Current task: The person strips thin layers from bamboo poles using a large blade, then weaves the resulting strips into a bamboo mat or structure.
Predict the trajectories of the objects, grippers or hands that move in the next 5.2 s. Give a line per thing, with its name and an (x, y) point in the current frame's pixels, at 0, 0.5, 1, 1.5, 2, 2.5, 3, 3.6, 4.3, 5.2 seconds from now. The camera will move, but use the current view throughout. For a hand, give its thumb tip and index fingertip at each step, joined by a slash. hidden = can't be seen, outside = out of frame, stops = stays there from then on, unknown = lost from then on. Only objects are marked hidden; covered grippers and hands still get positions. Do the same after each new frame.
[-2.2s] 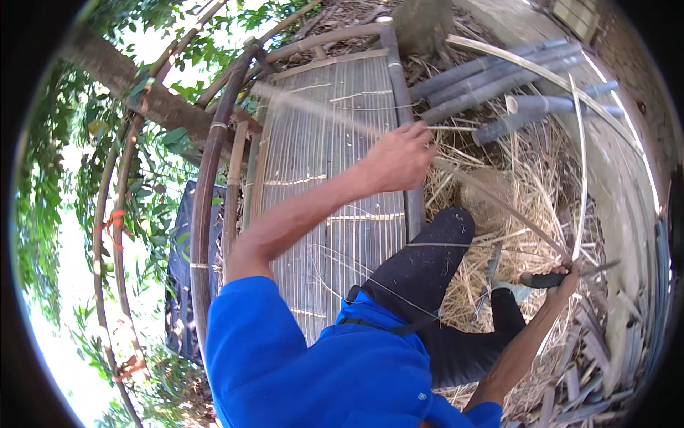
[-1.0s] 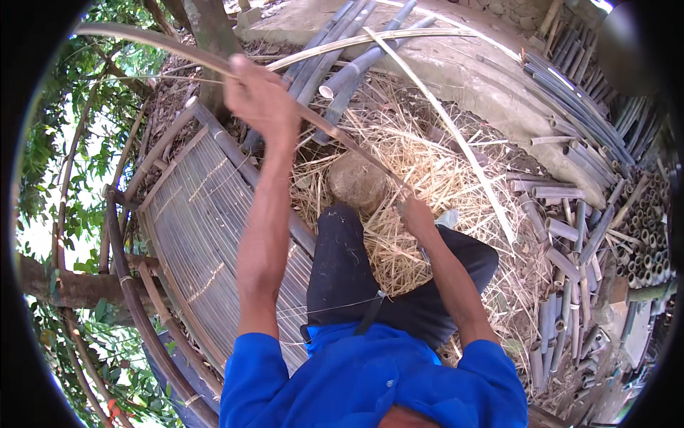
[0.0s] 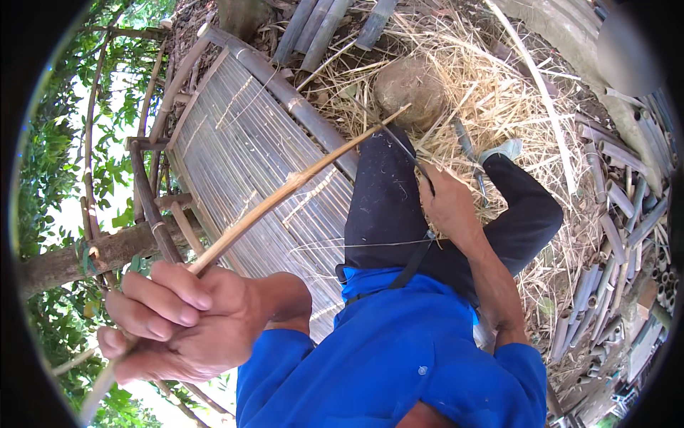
long split bamboo strip: (237, 229) (254, 239) (270, 232) (272, 234) (304, 253) (320, 258) (307, 264) (295, 237) (322, 281) (347, 288)
machete with black handle: (402, 147) (298, 187) (335, 169) (425, 127) (390, 170) (296, 287) (321, 230) (436, 149) (314, 237) (372, 176)
left hand: (124, 386)/(127, 345) (149, 420)/(153, 379) (145, 412)/(156, 377) (151, 409)/(143, 385) outside/(196, 419) outside outside/(237, 423) (191, 420)/(200, 409) outside/(272, 423) outside/(300, 420)
right hand: (424, 180)/(427, 172) (369, 237)/(371, 234) (386, 212)/(388, 207) (436, 152)/(439, 146) (410, 204)/(419, 199) (384, 285)/(388, 278) (388, 252)/(394, 249) (448, 163)/(450, 157) (402, 262)/(411, 253) (421, 229)/(425, 219)

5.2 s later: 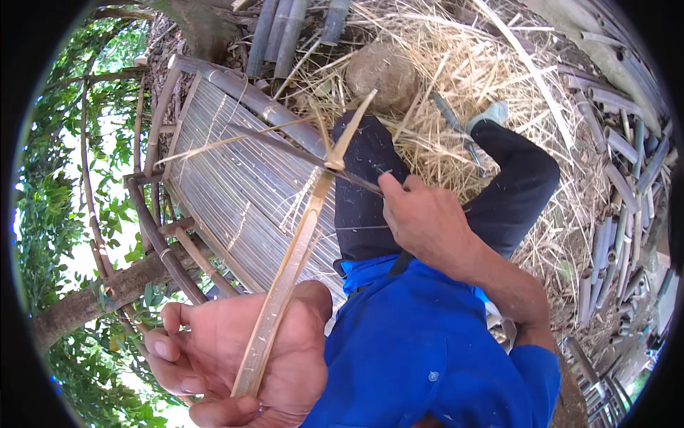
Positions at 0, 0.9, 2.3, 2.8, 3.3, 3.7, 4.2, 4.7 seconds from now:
long split bamboo strip: (286, 278) (297, 240) (291, 244) (278, 213) (282, 136) (292, 123) (301, 126) (302, 132)
machete with black handle: (331, 168) (316, 168) (305, 211) (370, 114) (376, 110) (354, 105) (377, 98) (378, 103)
left hand: outside/(248, 405) outside/(250, 391) outside/(235, 402) outside/(164, 373) (156, 215)/(209, 194) (140, 158)/(198, 127) (151, 157)/(206, 109) (149, 164)/(189, 121)
right hand: (392, 211)/(394, 200) (375, 206)/(381, 199) (379, 212)/(384, 209) (389, 135)/(391, 127) (408, 133)/(414, 121) (385, 119)/(394, 108) (397, 107)/(405, 101) (406, 115)/(414, 109)

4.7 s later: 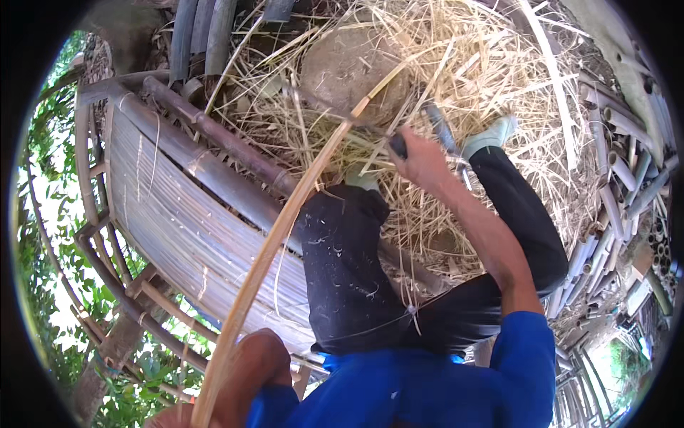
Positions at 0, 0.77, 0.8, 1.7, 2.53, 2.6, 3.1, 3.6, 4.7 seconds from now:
long split bamboo strip: (251, 284) (227, 262) (231, 261) (229, 262) (240, 267) (240, 270) (241, 270) (247, 276) (243, 269)
machete with black handle: (356, 121) (350, 107) (352, 117) (341, 129) (339, 130) (314, 148) (339, 134) (346, 126) (399, 110)
right hand: (395, 143)/(407, 133) (369, 155)/(382, 145) (367, 159)/(381, 148) (366, 160)/(382, 153) (372, 161)/(387, 153) (364, 169)/(380, 159) (371, 155)/(386, 146) (382, 154)/(395, 145) (410, 143)/(422, 138)

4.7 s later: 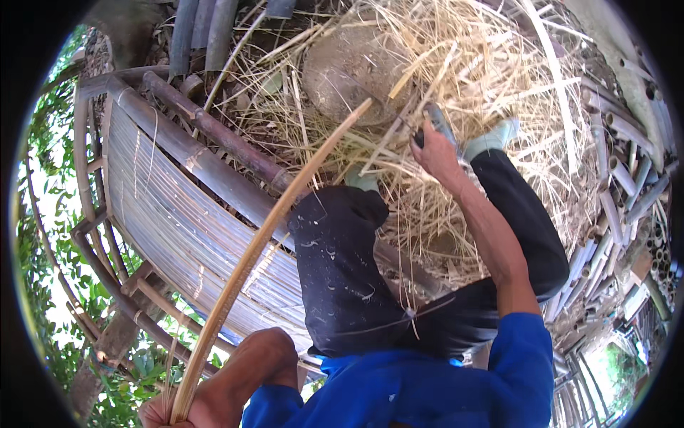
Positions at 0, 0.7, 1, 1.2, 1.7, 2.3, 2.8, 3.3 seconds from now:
long split bamboo strip: (237, 280) (229, 282) (232, 275) (229, 278) (169, 281) (65, 231) (65, 220) (152, 239)
machete with black handle: (393, 110) (352, 136) (380, 119) (351, 136) (391, 91) (483, 54) (635, 167) (653, 182)
left hand: outside outside outside outside (110, 422)/(92, 389) (56, 312)/(49, 271) (52, 296)/(64, 239) (126, 343)/(100, 312)
right hand: (406, 144)/(418, 139) (371, 169)/(387, 162) (382, 152)/(398, 149) (379, 146)/(394, 144) (392, 138)/(409, 124) (444, 181)/(477, 173) (545, 203)/(575, 202) (595, 218)/(613, 210)

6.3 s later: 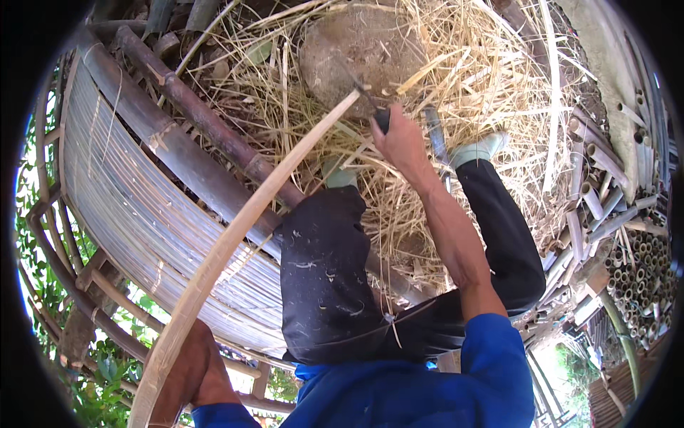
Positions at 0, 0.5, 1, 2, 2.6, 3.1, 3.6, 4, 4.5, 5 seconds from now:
long split bamboo strip: hidden hidden hidden hidden hidden hidden (186, 374) (194, 362) (153, 329) (185, 307)
machete with black handle: (363, 92) (346, 80) (382, 94) (382, 94) (382, 94) (382, 94) (382, 94) (382, 94) (406, 78) (424, 76)
right hand: (370, 122)/(387, 113) (368, 129)/(387, 118) (380, 127)/(408, 78) unknown

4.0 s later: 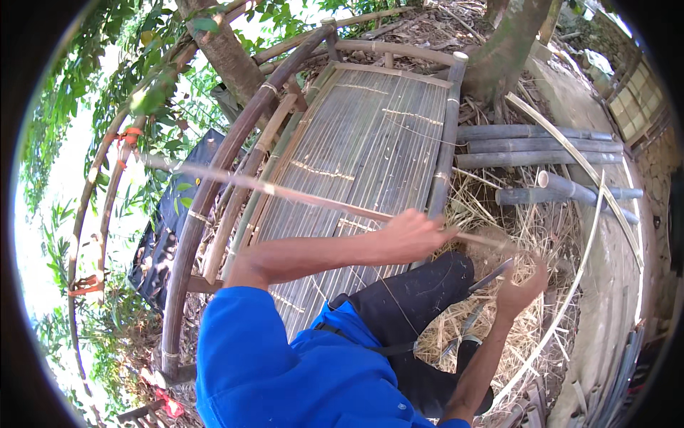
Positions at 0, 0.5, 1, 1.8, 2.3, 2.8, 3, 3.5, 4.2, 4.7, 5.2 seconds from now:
long split bamboo strip: (358, 211) (314, 166) (274, 195) (286, 156) (293, 173) (290, 170) (291, 165) (292, 164) (287, 167) (272, 202) (274, 170)
machete with black handle: (487, 278) (490, 278) (490, 283) (509, 282) (428, 110) (313, 57) (310, 60) (315, 71) (341, 114) (349, 154) (349, 152)
left hand: (432, 235)/(452, 223) (307, 176)/(310, 163) (278, 197)/(270, 188) (294, 150)/(274, 144) (306, 144)/(289, 144) (307, 143)/(290, 140) (308, 144)/(290, 141) (309, 144)/(291, 139) (299, 165)/(281, 154) (272, 208)/(269, 203) (279, 160)/(280, 162)
right hand: (511, 263)/(534, 261) (455, 292)/(470, 295) (456, 289)/(464, 292) (495, 301)/(499, 315) (490, 140)/(499, 129) (346, 48)/(338, 46) (333, 45)/(326, 47) (348, 64)/(342, 65) (396, 174)/(400, 153) (391, 203)/(396, 182) (388, 199)/(395, 179)

